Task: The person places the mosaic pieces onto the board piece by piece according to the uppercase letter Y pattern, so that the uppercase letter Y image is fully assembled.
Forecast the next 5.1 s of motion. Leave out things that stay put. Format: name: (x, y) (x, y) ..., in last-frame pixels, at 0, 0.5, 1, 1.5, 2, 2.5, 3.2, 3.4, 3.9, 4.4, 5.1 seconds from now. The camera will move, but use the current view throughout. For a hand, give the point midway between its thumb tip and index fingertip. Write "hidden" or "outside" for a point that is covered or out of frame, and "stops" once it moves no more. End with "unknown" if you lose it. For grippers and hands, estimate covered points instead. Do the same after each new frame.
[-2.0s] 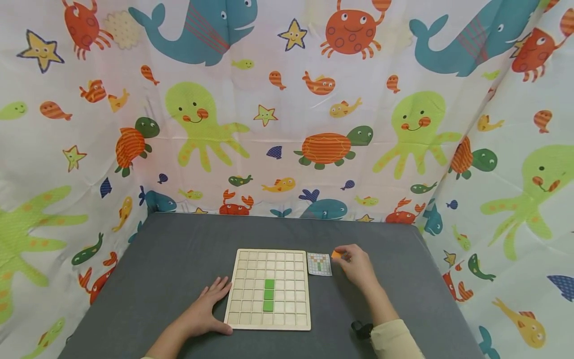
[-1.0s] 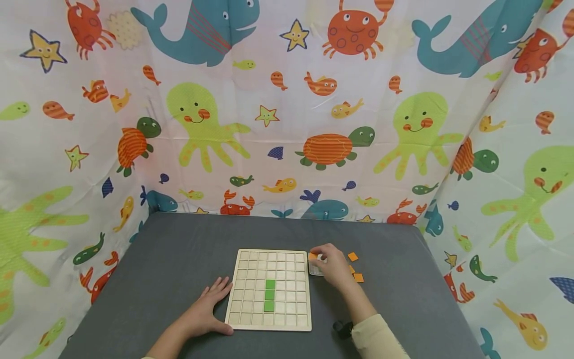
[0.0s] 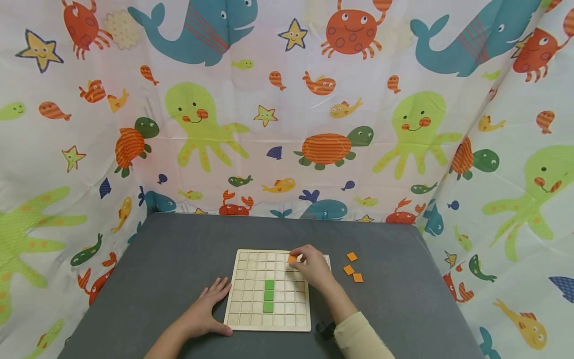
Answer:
orange square mosaic tile: (292, 259) (283, 261) (272, 263) (264, 262) (255, 261) stops
right hand: (292, 258) (282, 260) (272, 261) (264, 260) (255, 261) (251, 262) (252, 264) (253, 261) (260, 254) (277, 254) (301, 253)

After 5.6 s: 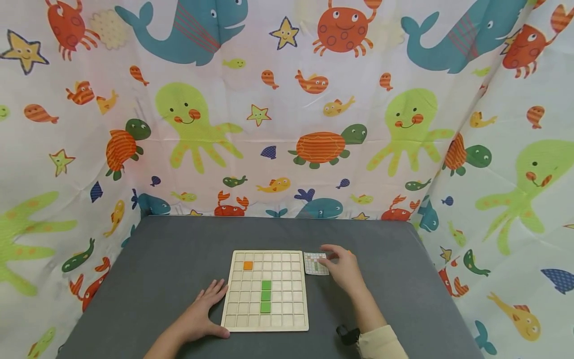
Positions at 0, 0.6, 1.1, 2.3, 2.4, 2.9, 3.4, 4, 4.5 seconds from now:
orange square mosaic tile: (354, 275) (354, 275) (354, 275) (350, 269) (348, 267) (336, 262) (318, 260) (297, 262) (285, 262)
right hand: (322, 253) (348, 258) (356, 271) (350, 268) (348, 266) (337, 261) (319, 260) (298, 262) (285, 262)

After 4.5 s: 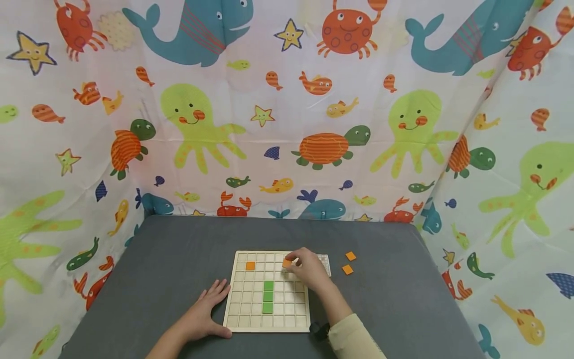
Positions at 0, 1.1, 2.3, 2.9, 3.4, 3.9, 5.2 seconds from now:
orange square mosaic tile: (287, 263) (263, 268) (258, 276) stops
right hand: (287, 263) (265, 268) (261, 273) (274, 262) (298, 256) (319, 253) (354, 255)

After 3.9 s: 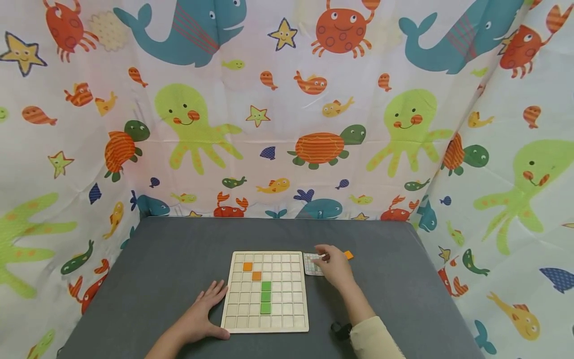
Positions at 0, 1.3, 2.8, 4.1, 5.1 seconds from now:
orange square mosaic tile: (348, 255) (348, 255) (331, 250) (304, 256) (286, 262)
right hand: (316, 253) (351, 254) (331, 249) (303, 254) (284, 262)

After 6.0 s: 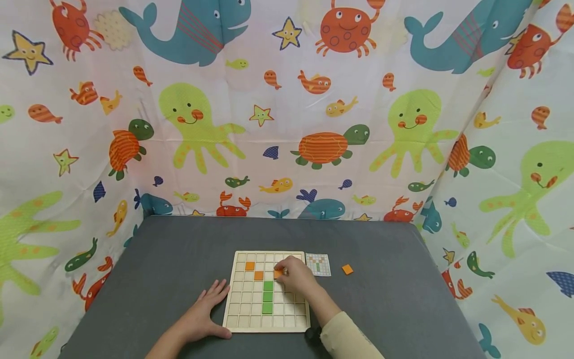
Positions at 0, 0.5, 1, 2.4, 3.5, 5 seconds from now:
right hand: (278, 273) (278, 275) (282, 268) (330, 263) (351, 267) (345, 266)

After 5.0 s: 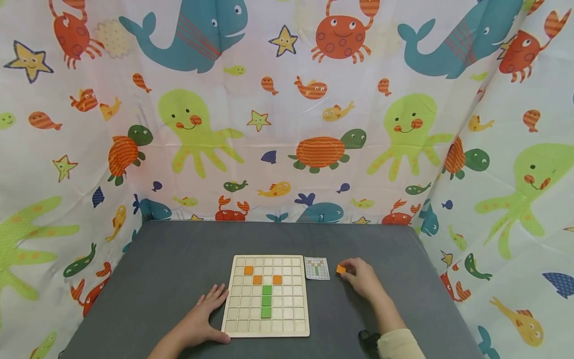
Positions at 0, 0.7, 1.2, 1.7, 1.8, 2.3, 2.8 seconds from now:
orange square mosaic tile: (341, 269) (326, 265) (312, 264) (301, 264) (299, 266) (290, 269) (287, 269)
right hand: (343, 269) (328, 265) (313, 264) (302, 264) (300, 265) (291, 267) (289, 267)

